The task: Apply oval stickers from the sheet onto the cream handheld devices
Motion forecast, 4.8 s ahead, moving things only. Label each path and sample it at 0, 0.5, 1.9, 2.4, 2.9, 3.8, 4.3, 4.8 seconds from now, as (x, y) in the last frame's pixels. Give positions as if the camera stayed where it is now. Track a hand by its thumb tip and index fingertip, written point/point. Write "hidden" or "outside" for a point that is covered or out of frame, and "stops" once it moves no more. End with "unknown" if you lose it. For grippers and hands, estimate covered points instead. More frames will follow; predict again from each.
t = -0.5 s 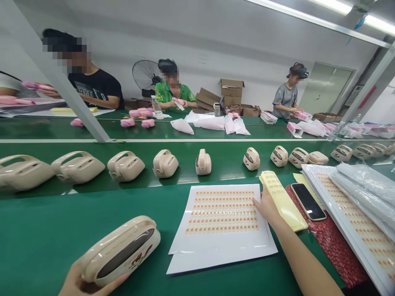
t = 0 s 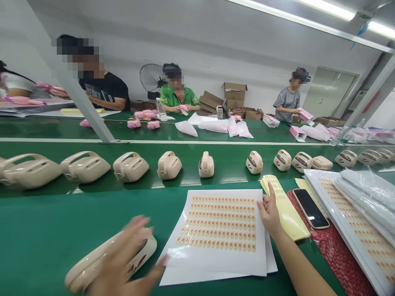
sheet of orange oval stickers: (219, 229) (219, 238) (228, 252) (222, 252) (225, 252) (214, 245) (220, 249) (219, 254)
white backing sheet: (217, 276) (217, 276) (217, 276) (217, 276) (217, 276) (219, 293) (217, 291) (218, 285)
left hand: (183, 244)/(179, 221) (239, 232)/(238, 197) (255, 244)/(247, 207) (252, 250)/(249, 216) (237, 236)/(238, 217) (228, 225)/(230, 210) (231, 231)/(237, 212) (241, 244)/(246, 222)
right hand: (258, 200)/(267, 183) (253, 217)/(267, 189) unknown

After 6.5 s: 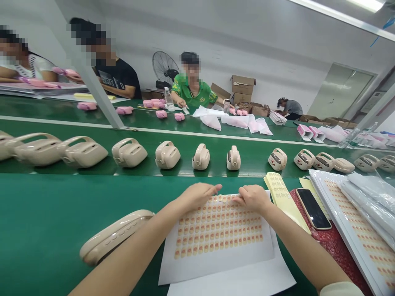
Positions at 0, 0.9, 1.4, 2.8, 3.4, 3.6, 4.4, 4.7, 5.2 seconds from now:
cream handheld device: (116, 236) (116, 236) (116, 236) (211, 219) (209, 218) (207, 219) (205, 217) (205, 216) (200, 209)
sheet of orange oval stickers: (217, 232) (221, 232) (229, 229) (232, 221) stops
left hand: (220, 185)/(215, 198) (214, 195)/(203, 206) (204, 199)/(201, 205) (206, 226)/(208, 199) (201, 211)/(203, 200) (196, 212)/(198, 200) (195, 209)/(200, 201) (193, 208)/(199, 200) (183, 209)/(196, 195)
right hand: (231, 199)/(242, 197) (241, 194)/(247, 202) (250, 183)/(250, 191) (247, 204)/(244, 201) (292, 198)/(289, 198) (271, 194)/(268, 188) (254, 201)/(250, 203) (255, 200)/(250, 201) (234, 199)/(238, 203)

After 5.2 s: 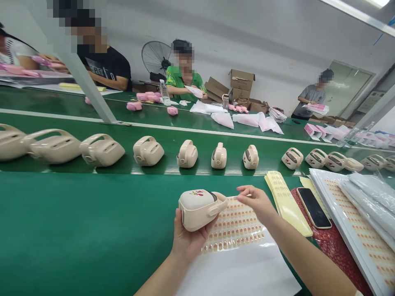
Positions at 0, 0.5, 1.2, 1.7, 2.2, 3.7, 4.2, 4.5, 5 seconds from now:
cream handheld device: (201, 209) (198, 212) (196, 214) (198, 214) (216, 225) (265, 187) (282, 161) (289, 160) (289, 160)
cream handheld device: (293, 159) (293, 159) (293, 159) (293, 159) (293, 159) (293, 159) (293, 159) (265, 154) (170, 174)
left hand: (183, 209)/(196, 194) (183, 213)/(196, 199) (180, 216)/(195, 198) (182, 216)/(201, 200) (218, 249)/(214, 205) unknown
right hand: (236, 198)/(239, 202) (212, 211)/(217, 214) (212, 211)/(222, 201) (252, 201)/(247, 202) (228, 210)/(230, 212) (275, 182)/(282, 189) (283, 156)/(286, 156) (266, 158)/(267, 159) (180, 178)/(182, 176)

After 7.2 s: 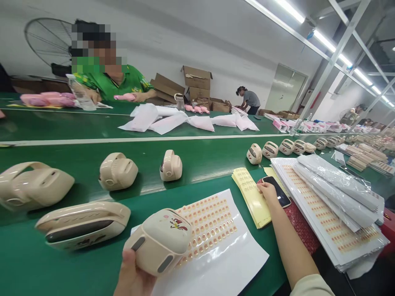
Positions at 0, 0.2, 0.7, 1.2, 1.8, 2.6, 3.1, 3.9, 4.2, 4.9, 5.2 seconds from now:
cream handheld device: (160, 242) (161, 238) (171, 232) (181, 225) (144, 240) (149, 240) (147, 243) (151, 246) (154, 244) (179, 240) (180, 240)
left hand: (125, 246)/(152, 222) (136, 238)/(157, 220) unknown
right hand: (256, 185)/(259, 187) (256, 181)/(259, 185) (192, 219)/(199, 220) (192, 222)/(195, 225) (254, 184)/(253, 185) (203, 204)/(206, 206) (174, 226)/(182, 231) (185, 225)/(193, 213) (217, 201)/(213, 200) (193, 234)/(196, 234) (193, 234)/(194, 237)

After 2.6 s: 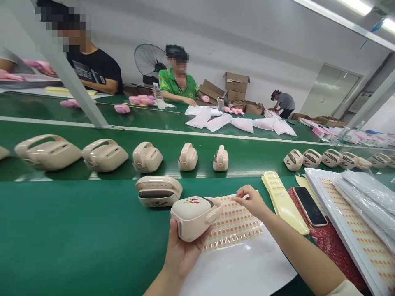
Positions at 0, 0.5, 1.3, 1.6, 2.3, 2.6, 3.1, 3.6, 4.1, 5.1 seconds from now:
cream handheld device: (194, 217) (191, 219) (195, 222) (197, 221) (216, 223) (218, 224) (219, 223) (216, 223) (238, 191) (269, 158)
cream handheld device: (220, 159) (220, 159) (220, 159) (220, 159) (220, 159) (220, 159) (220, 159) (220, 159) (220, 159) (221, 172)
left hand: (180, 218)/(188, 200) (175, 220)/(193, 200) (177, 227)/(192, 207) (180, 224)/(186, 206) (209, 240)/(214, 214) (208, 239)/(216, 216) (207, 240)/(215, 216) (210, 240)/(211, 214) (213, 238)/(208, 210) (197, 224)/(198, 204)
right hand: (233, 199)/(235, 202) (211, 211)/(216, 217) (218, 214)/(224, 204) (243, 199)/(240, 197) (225, 224)/(227, 225) (224, 224)/(225, 226) (227, 224)/(226, 228) (218, 222)/(220, 212) (245, 180)/(249, 182) (232, 178)/(229, 179)

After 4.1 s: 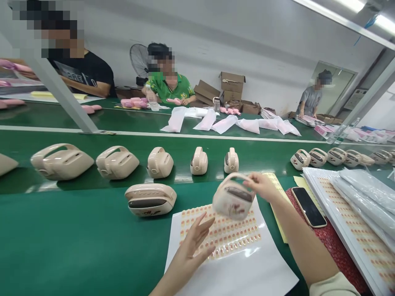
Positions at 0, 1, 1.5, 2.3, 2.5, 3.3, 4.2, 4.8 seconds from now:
cream handheld device: (234, 197) (266, 161) stops
cream handheld device: (231, 161) (214, 178) (197, 235) (202, 233) (204, 233) (199, 234) (200, 233) (188, 230)
left hand: (209, 246)/(205, 216) (193, 232)/(194, 210) (171, 235)/(187, 218) (190, 231)/(192, 213) (193, 228)/(194, 214) (190, 225)/(190, 212) (196, 225)/(198, 212) (178, 218)/(191, 214)
right hand: (242, 183)/(247, 186) (229, 181)/(226, 183) (278, 196)/(276, 195) (281, 192)/(282, 196) (282, 190)/(282, 193) (282, 192)/(285, 196) (210, 226)/(214, 231) (238, 201)/(229, 191)

